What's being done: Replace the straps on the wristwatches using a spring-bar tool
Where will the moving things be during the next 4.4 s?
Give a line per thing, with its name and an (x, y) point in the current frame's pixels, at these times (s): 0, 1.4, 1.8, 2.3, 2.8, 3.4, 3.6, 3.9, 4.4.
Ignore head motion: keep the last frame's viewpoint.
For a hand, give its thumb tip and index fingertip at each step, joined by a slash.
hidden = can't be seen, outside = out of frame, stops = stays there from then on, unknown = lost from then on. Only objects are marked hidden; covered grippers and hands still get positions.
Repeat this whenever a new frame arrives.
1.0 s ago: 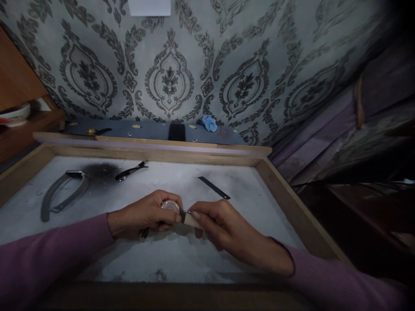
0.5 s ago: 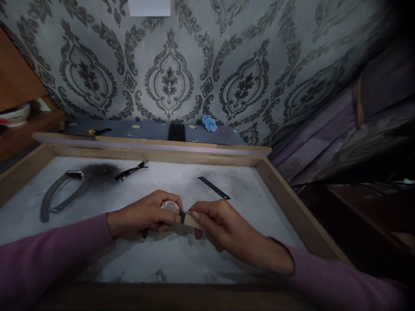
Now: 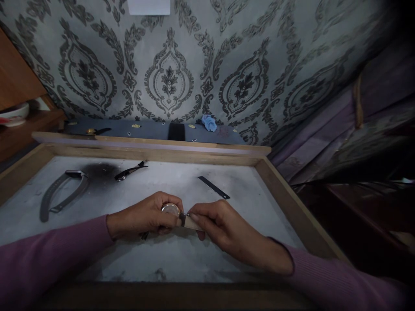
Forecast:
silver wristwatch with beige strap: (172, 213) (173, 209) (173, 208) (172, 205) stops
small metal spring-bar tool: (188, 215) (189, 212) (189, 210) (189, 207) stops
left hand: (182, 225)/(178, 221) (186, 219)/(180, 217) (186, 218)/(180, 217) (187, 213)/(180, 214) stops
right hand: (191, 216)/(201, 239) (191, 213)/(197, 233) (191, 212)/(194, 231) (192, 208)/(189, 225) (193, 207)/(189, 221) (192, 206)/(193, 224) stops

